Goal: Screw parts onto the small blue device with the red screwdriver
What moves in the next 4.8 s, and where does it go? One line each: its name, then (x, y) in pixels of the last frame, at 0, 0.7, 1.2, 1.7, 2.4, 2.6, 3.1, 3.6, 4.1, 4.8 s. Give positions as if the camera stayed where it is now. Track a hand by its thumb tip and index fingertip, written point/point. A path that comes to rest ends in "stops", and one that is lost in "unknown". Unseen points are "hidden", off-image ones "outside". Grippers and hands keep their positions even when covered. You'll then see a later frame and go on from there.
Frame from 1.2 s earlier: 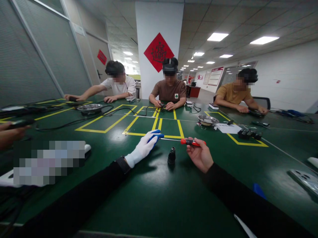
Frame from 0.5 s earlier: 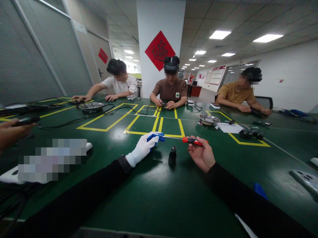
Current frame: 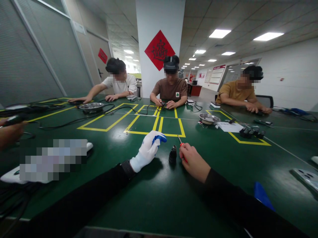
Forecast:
red and black screwdriver: (182, 147) (185, 153) (184, 155) (184, 155) (182, 146) (182, 147) (183, 151) (183, 152) (182, 150) (185, 160)
left hand: (160, 138)/(165, 139) (172, 158)/(173, 162) (172, 156)/(171, 162) (176, 161)/(172, 134) (177, 162)/(176, 148) (177, 164)/(176, 145) (177, 164)/(176, 143) (176, 164)/(177, 144) (176, 164)/(177, 145) (176, 166)/(179, 145)
right hand: (185, 159)/(181, 159) (177, 160)/(175, 159) (177, 158)/(174, 158) (182, 150)/(181, 150) (176, 156)/(175, 157) (176, 157)/(174, 158) (176, 157)/(177, 158) (176, 157)/(176, 158) (176, 159)/(174, 159) (188, 155)/(181, 156)

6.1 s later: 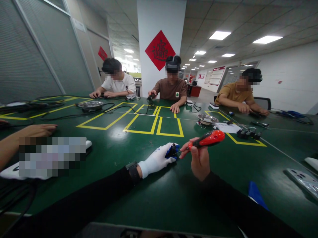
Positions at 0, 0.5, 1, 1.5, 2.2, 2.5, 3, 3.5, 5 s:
red and black screwdriver: (201, 142) (200, 143) (199, 143) (195, 131) (200, 139) (202, 139) (203, 141) (202, 144) (200, 143)
left hand: (175, 159)/(180, 148) (176, 160)/(179, 148) (177, 156)/(176, 154) stops
right hand: (193, 145)/(190, 143) (191, 147)/(189, 143) (189, 147)/(187, 145) (190, 139)/(186, 133) (186, 143)/(190, 140) (191, 142)/(192, 131) (188, 144)/(190, 139) (185, 146)/(188, 145) (187, 148)/(186, 137)

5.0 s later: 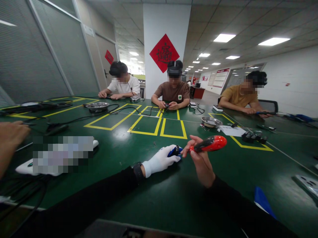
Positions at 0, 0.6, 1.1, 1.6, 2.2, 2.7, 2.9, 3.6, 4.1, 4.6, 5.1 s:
red and black screwdriver: (205, 145) (207, 139) (205, 142) (204, 139) (206, 145) (205, 145) (206, 145) (205, 144) (205, 142) (204, 143) (207, 145)
right hand: (192, 150)/(191, 139) (199, 143)/(195, 137) (193, 146)/(191, 137) (196, 143)/(193, 135) (191, 151)/(188, 147) (191, 151)/(187, 147) (191, 151)/(188, 146) (190, 148)/(192, 138) (193, 148)/(197, 139) (193, 149)/(193, 137) (197, 148)/(198, 138)

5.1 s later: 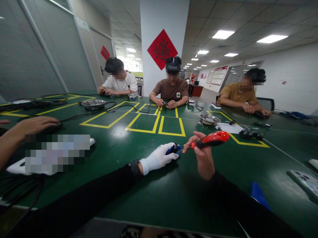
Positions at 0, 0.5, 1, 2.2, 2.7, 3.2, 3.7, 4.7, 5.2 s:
red and black screwdriver: (205, 141) (206, 141) (205, 145) (204, 145) (206, 145) (205, 145) (203, 138) (221, 142) (220, 141)
left hand: (179, 155)/(178, 153) (179, 155)/(178, 153) (179, 155)/(178, 154) (179, 162)/(179, 152) (180, 157)/(178, 153) (179, 156)/(178, 155) (179, 156)/(178, 154) (179, 156)/(179, 154) (175, 158)/(177, 143)
right hand: (195, 145)/(196, 135) (192, 145)/(195, 137) (190, 148)/(195, 144) (189, 147)/(187, 148) (191, 146)/(189, 147) (191, 146)/(188, 147) (194, 143)/(189, 133) (218, 139)/(206, 140) (218, 136)/(211, 139)

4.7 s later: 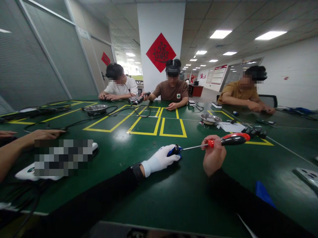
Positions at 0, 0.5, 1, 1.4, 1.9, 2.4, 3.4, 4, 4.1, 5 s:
red and black screwdriver: (221, 141) (221, 140) (214, 140) (202, 142) (187, 144) (180, 145) stops
left hand: (180, 157)/(180, 156) (176, 159)/(178, 144) (178, 160)/(177, 142) (155, 134)/(153, 129) (156, 141)/(152, 134) (154, 137)/(152, 136) (154, 144)/(154, 142) (157, 142)/(153, 143) stops
right hand: (217, 139)/(206, 141) (218, 136)/(211, 139) (207, 136)/(205, 136) (194, 140)/(196, 138) (187, 144)/(187, 141) (185, 144)/(186, 141) (185, 144)/(185, 141) (186, 143)/(186, 140) stops

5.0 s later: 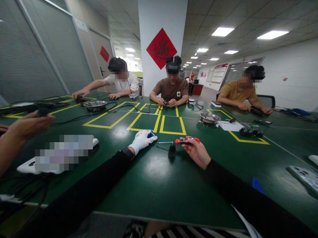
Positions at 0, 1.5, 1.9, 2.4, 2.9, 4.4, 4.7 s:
red and black screwdriver: (182, 141) (201, 142) (201, 141) stops
left hand: (157, 137)/(153, 138) (176, 155)/(178, 140) (177, 154)/(178, 141) (178, 153)/(178, 144) (177, 151)/(178, 143) (176, 155)/(178, 144) (176, 155)/(178, 144)
right hand: (188, 139)/(188, 137) (209, 131)/(206, 138) (211, 131)/(206, 136) (212, 131)/(207, 136) (219, 131)/(212, 135) (216, 132)/(210, 135) (214, 132)/(210, 135)

